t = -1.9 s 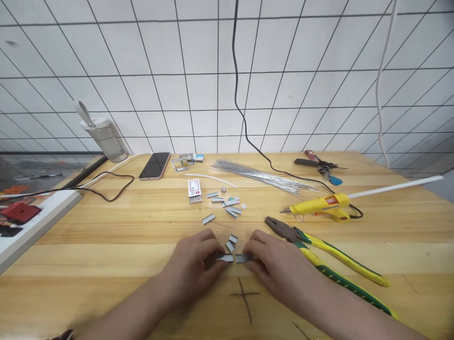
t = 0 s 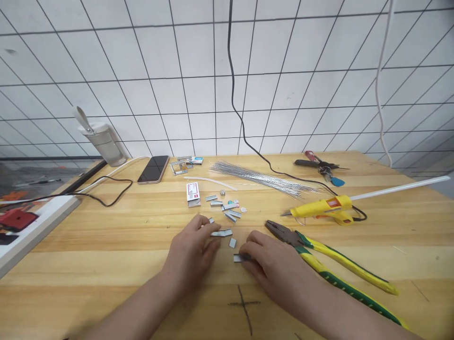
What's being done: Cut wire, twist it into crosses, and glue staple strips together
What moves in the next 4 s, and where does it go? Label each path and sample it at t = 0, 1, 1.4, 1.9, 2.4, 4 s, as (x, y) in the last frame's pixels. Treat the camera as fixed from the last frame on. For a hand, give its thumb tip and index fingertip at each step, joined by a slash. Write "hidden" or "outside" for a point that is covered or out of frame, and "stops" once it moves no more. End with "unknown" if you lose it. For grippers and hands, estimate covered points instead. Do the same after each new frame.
yellow hot glue gun: (325, 209) (325, 209) (325, 209) (325, 209) (325, 209) (327, 199)
short silver staple strip: (233, 243) (229, 249) (229, 260) (226, 265) stops
left hand: (213, 241)/(222, 234) (225, 256)/(228, 254) (224, 261)/(225, 269) (223, 267)/(222, 275) (225, 265)/(227, 273) (221, 266)/(226, 270)
right hand: (250, 258)/(244, 263) (253, 252)/(241, 252) (253, 259)/(242, 262) (250, 264)/(238, 268) (249, 266)/(238, 269) (322, 210)/(319, 214)

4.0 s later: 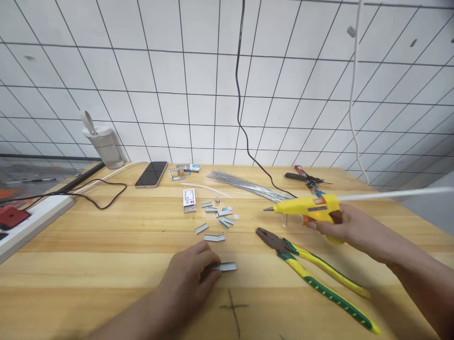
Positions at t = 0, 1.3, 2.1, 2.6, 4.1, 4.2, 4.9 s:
yellow hot glue gun: (311, 209) (263, 258) stops
right hand: (306, 218)/(305, 222) (269, 274)/(251, 247) (267, 275)/(255, 249) (268, 272)/(254, 245) (269, 276)/(254, 252) (269, 276)/(253, 251) (266, 273)/(252, 247)

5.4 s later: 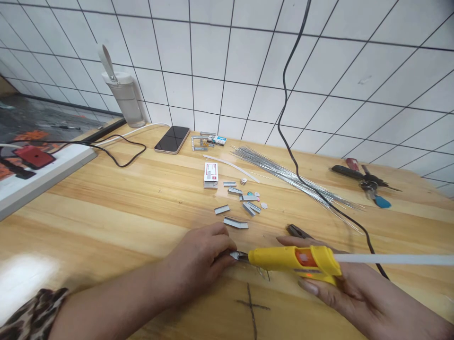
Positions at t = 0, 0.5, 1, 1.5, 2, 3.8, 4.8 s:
yellow hot glue gun: (295, 260) (296, 261) (298, 261) (297, 260) (298, 257) (341, 236) (343, 238)
right hand: (301, 280)/(285, 250) (303, 281)/(286, 242) (305, 279)/(284, 242) (303, 278)/(282, 240) (301, 281)/(281, 242) (352, 242)/(351, 240) (261, 262)/(249, 262)

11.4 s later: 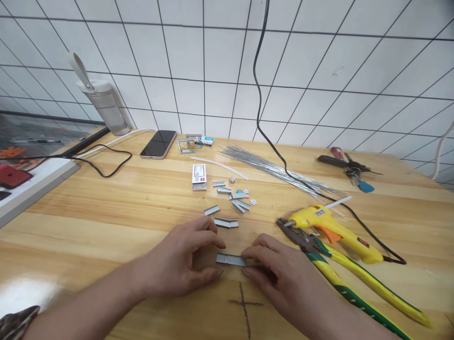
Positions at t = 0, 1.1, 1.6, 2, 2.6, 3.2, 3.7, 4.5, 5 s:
silver staple strip: (236, 261) (242, 244) (238, 249) (235, 255) stops
short silver staple strip: (221, 258) (227, 240) (224, 247) (221, 252) (223, 252) (224, 253) (222, 253) stops
left hand: (215, 271)/(225, 254) (209, 228)/(216, 221) (212, 242)/(221, 231) (218, 260)/(228, 249) (222, 252)/(227, 257) (222, 253)/(227, 260) (220, 259)/(232, 255) (222, 258)/(230, 256) (208, 224)/(212, 222)
right hand: (255, 268)/(243, 267) (256, 250)/(248, 251) (254, 253)/(245, 255) (250, 259)/(240, 259) (248, 257)/(237, 257) (247, 257)/(237, 257) (249, 259)/(239, 258) (251, 262)/(243, 257) (256, 257)/(264, 274)

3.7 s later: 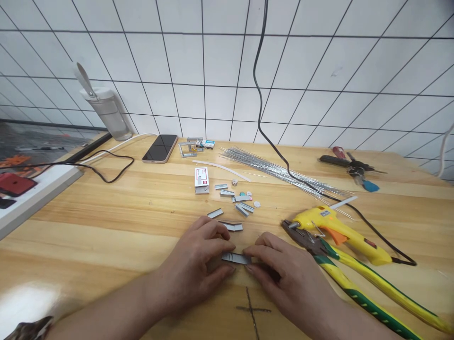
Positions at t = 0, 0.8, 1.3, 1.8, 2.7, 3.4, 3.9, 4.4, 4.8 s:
silver staple strip: (228, 227) (228, 227) (228, 227) (227, 230) (218, 304) (233, 285) (232, 301) (233, 293) (233, 293)
short silver staple strip: (238, 227) (238, 227) (238, 227) (238, 229) hidden (250, 283) (256, 293) (246, 292) (245, 290)
left hand: (226, 264)/(237, 259) (227, 262)/(236, 260) (213, 227)/(216, 225) (217, 228)/(223, 228) (201, 293)/(203, 308) (224, 291)/(235, 290) (220, 304)/(236, 310) (222, 293)/(233, 294) (223, 294)/(233, 296)
right hand: (255, 263)/(245, 262) (257, 266)/(249, 261) (263, 261)/(271, 279) (247, 228)/(245, 231) (280, 286)/(266, 290) (259, 285)/(253, 291) (261, 293)/(261, 300) (253, 291)/(247, 293) (254, 292)/(247, 294)

